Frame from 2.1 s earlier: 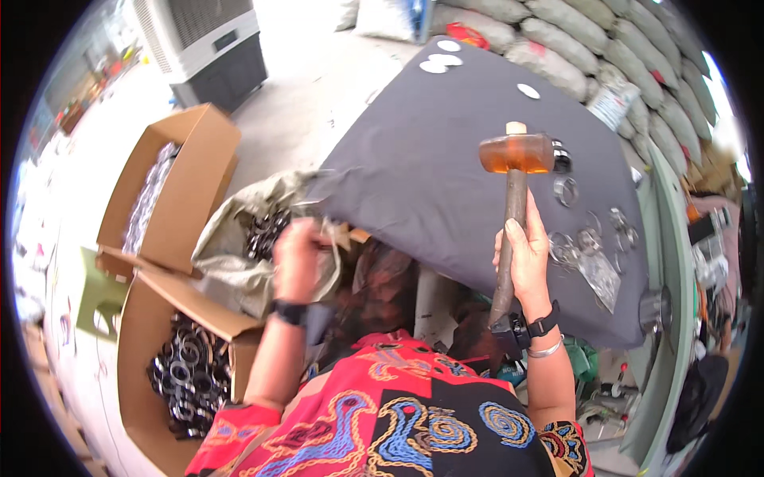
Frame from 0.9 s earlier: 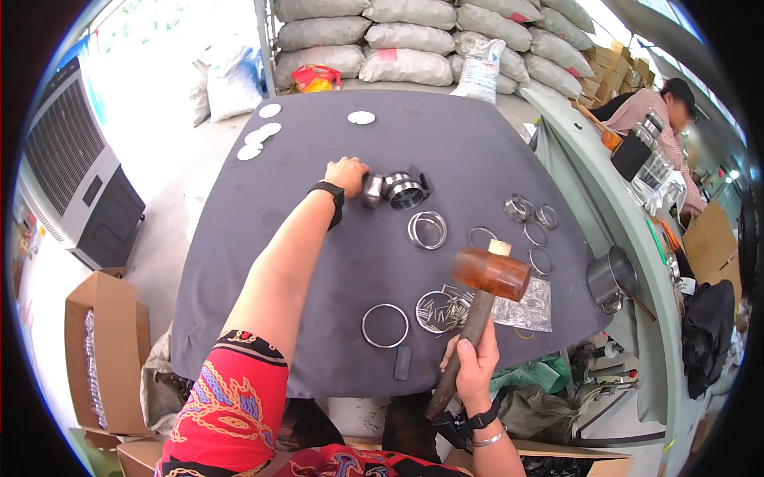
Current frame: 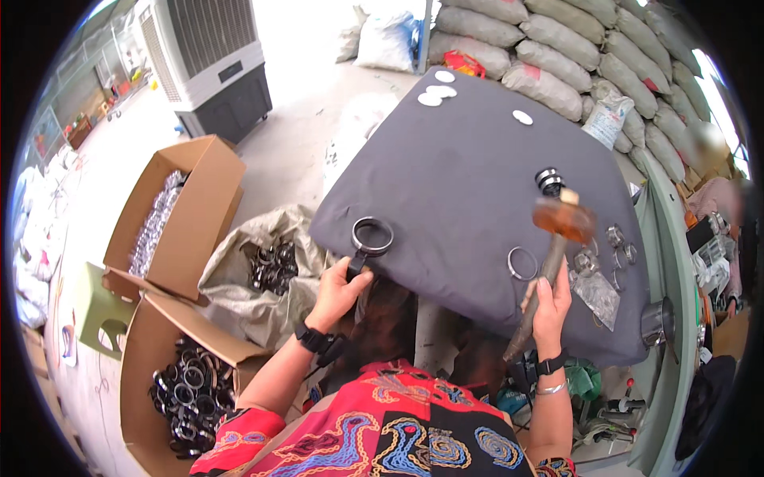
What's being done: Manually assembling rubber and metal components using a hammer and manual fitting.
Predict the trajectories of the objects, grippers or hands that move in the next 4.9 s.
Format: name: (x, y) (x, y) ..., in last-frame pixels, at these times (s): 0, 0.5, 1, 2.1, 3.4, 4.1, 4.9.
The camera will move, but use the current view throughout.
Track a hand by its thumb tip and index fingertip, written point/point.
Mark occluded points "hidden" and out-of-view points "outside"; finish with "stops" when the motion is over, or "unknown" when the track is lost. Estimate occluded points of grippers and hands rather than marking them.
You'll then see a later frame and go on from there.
amber-headed mallet with wooden handle: (553, 259) (469, 190) (488, 212) (384, 250) (591, 273) (582, 286) (585, 289)
black handled ring with steel band: (371, 237) (386, 243) (386, 243) (385, 247) hidden hidden hidden
black handled ring with steel band: (547, 179) (547, 179) (547, 179) (547, 179) (547, 179) (550, 179) (491, 195)
left hand: (364, 272)/(360, 274) (380, 272)/(384, 285) (380, 273)/(385, 287) (381, 273)/(385, 287) (154, 315)/(158, 312) (541, 186)/(556, 165) (502, 166)/(499, 164)
right hand: (540, 280)/(557, 251) (460, 242)/(472, 189) (463, 250)/(481, 199) (406, 274)/(389, 228) (577, 281)/(587, 265) (568, 297)/(582, 281) (574, 295)/(578, 288)

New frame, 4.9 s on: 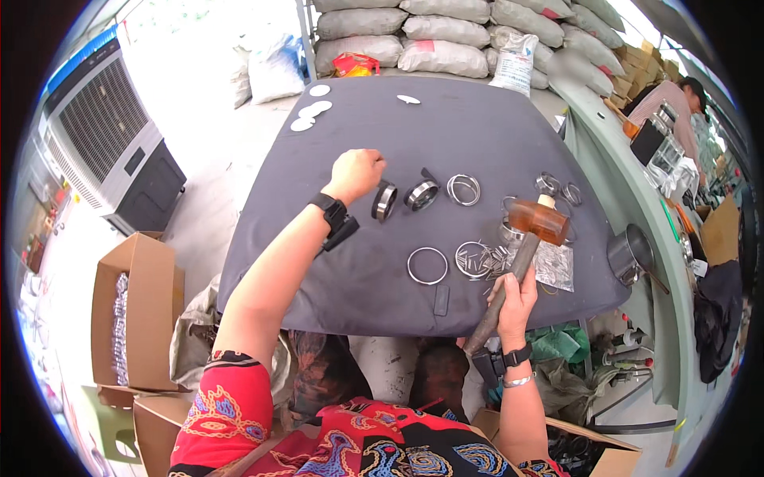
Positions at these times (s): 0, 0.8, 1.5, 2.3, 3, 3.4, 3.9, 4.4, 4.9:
amber-headed mallet with wooden handle: (521, 262) (512, 256) (481, 235) (340, 248) (333, 316) (341, 312) (332, 322) (263, 261) (316, 278)
black handled ring with steel band: (384, 200) (315, 207) (282, 298) (290, 290) (279, 292) (284, 292) (288, 291) stops
left hand: (382, 167)/(381, 164) (290, 205)/(285, 208) (282, 330)/(292, 338) (293, 326)/(301, 333) (278, 325)/(285, 332) (286, 325)/(295, 334) (292, 328)/(299, 333) stops
right hand: (509, 274)/(512, 264) (499, 271)/(514, 246) (467, 268)/(465, 252) (340, 289)/(332, 235) (337, 336)/(334, 290) (347, 335)/(341, 290) (346, 347)/(331, 303) (280, 303)/(242, 263) (320, 298)/(313, 251)

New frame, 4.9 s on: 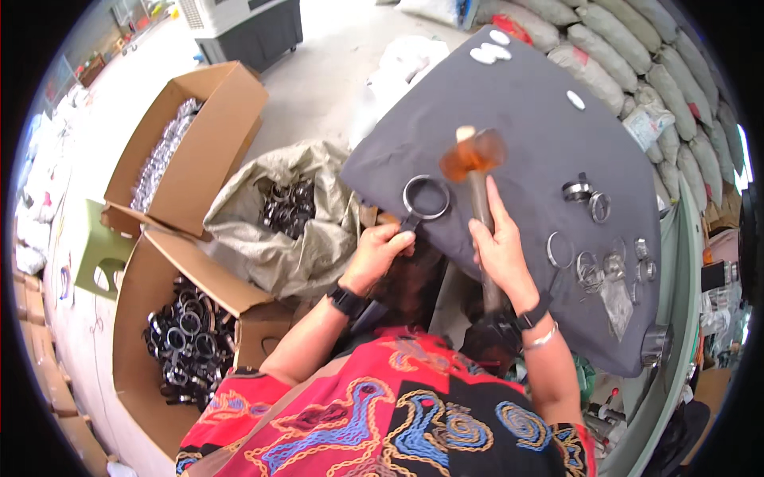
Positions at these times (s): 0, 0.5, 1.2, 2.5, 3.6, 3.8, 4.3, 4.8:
amber-headed mallet with wooden handle: (481, 203) (599, 248) (609, 287) (607, 287) (471, 216) (541, 169) (516, 201) (489, 251)
black handled ring with steel band: (425, 199) (194, 198) hidden hidden hidden hidden hidden hidden
black handled ring with steel band: (577, 190) (577, 190) (577, 190) (486, 161) (440, 209) (442, 208) (440, 208) (434, 205)
left hand: (409, 236)/(410, 246) (206, 222)/(216, 223) (552, 193)/(554, 165) (459, 139)/(459, 130) (420, 239)/(418, 254) (422, 241)/(419, 256) (420, 241)/(418, 256) (416, 236)/(418, 251)
right hand: (477, 223)/(490, 177) (587, 254)/(605, 231) (586, 292)/(605, 279) (586, 288)/(604, 275) (478, 250)/(481, 197) (510, 220)/(529, 159) (498, 235)/(519, 182) (492, 263)/(519, 214)

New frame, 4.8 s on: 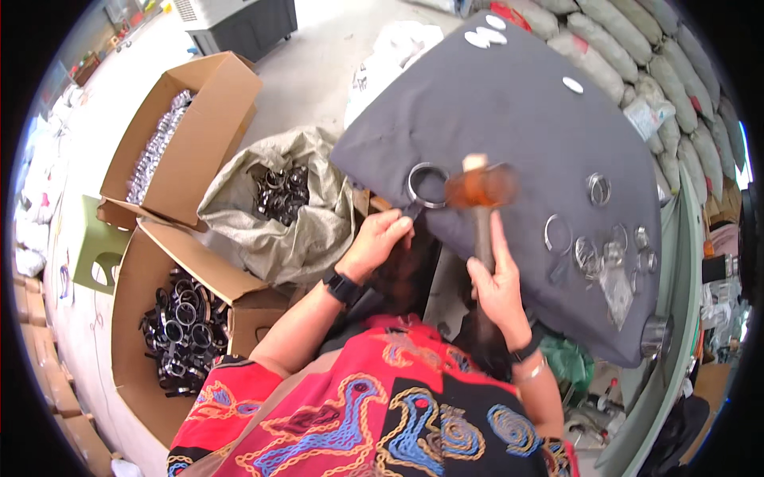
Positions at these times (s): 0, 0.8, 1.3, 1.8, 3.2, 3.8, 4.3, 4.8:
amber-headed mallet with wooden handle: (482, 233) (438, 191) (529, 166) (528, 221) (640, 321) stops
black handled ring with steel band: (427, 187) (425, 189) (429, 188) (260, 147) hidden hidden hidden hidden
large thin steel ring: (557, 234) (557, 234) (557, 234) (557, 234) (594, 223) (591, 220) (603, 233) (603, 233)
large thin steel ring: (585, 255) (585, 255) (585, 255) (585, 255) (585, 255) (600, 229) (608, 225) (608, 225)
small steel band ring: (644, 239) (644, 239) (644, 239) (644, 239) (644, 239) (644, 233) (622, 194) (622, 194)
small steel band ring: (654, 262) (654, 262) (654, 262) (654, 262) (654, 262) (654, 262) (637, 239) (626, 225)
steel band ring: hidden hidden hidden (634, 266) (614, 250) (609, 254) (609, 254) hidden
left hand: (408, 219)/(412, 235) (412, 222)/(411, 237) (409, 223)/(411, 238) (244, 182)/(254, 192) (578, 228)/(579, 219) (577, 212)/(581, 212) (587, 188)/(586, 166) (596, 203)/(593, 179)
right hand: (486, 246)/(514, 195) (448, 226)/(447, 162) (508, 204)/(537, 155) (502, 252)/(541, 202) (597, 263)/(605, 260) (631, 233)/(633, 239) (640, 239)/(639, 249) (629, 234)/(627, 233)

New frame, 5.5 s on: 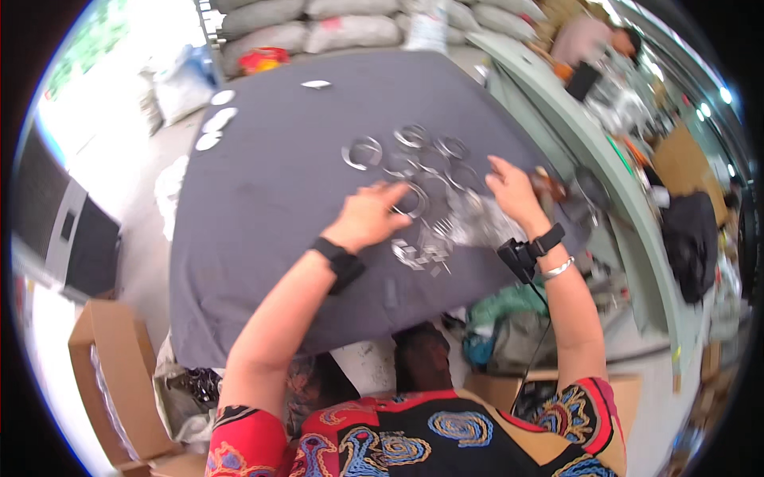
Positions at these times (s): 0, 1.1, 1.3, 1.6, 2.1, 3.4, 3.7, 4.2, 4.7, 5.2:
left hand: (402, 221)/(401, 184) (357, 268)/(360, 252) (447, 324)/(455, 313) (544, 380)/(578, 353) (560, 372)/(569, 362) (485, 407)/(489, 389) (485, 405)/(489, 387) (491, 409)/(494, 391) (509, 412)/(513, 399) (526, 401)/(528, 370)
right hand: (487, 177)/(488, 157) (560, 390)/(570, 404) (546, 394)/(568, 398) (538, 399)/(565, 396) (540, 387)/(560, 388) (494, 459)/(497, 471) (498, 462)/(501, 469) (510, 439)/(524, 433) (514, 438)/(515, 438) (518, 433)/(503, 435)

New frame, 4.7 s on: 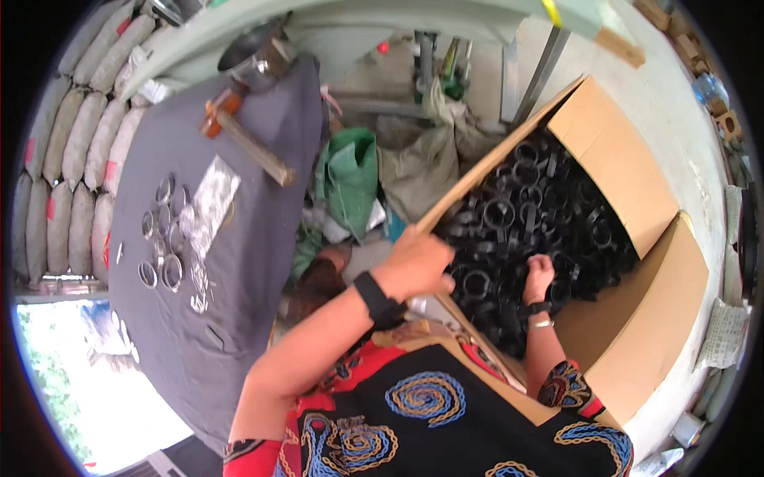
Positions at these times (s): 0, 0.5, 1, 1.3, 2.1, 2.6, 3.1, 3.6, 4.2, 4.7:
bunch of black handled rings: hidden (505, 237) (509, 236) (511, 224) (516, 212) (336, 170) (118, 372) (142, 348) (144, 333) (134, 365)
left hand: (448, 284)/(441, 265) (479, 235)/(455, 201) (488, 245)/(473, 207) (491, 250)/(480, 210) (500, 257)/(499, 228) (396, 239)/(387, 178) (142, 363)/(130, 343) (134, 345)/(146, 338) (135, 349)/(152, 353) (158, 305)/(150, 286)
right hand: (531, 259)/(533, 257) (532, 247)/(521, 262) (535, 248)/(514, 254) (538, 243)/(520, 246) (545, 238)/(533, 217) (432, 174)/(426, 106) (115, 339)/(113, 318) (120, 320)/(131, 320) (112, 294)/(130, 285) (539, 205)/(537, 223)

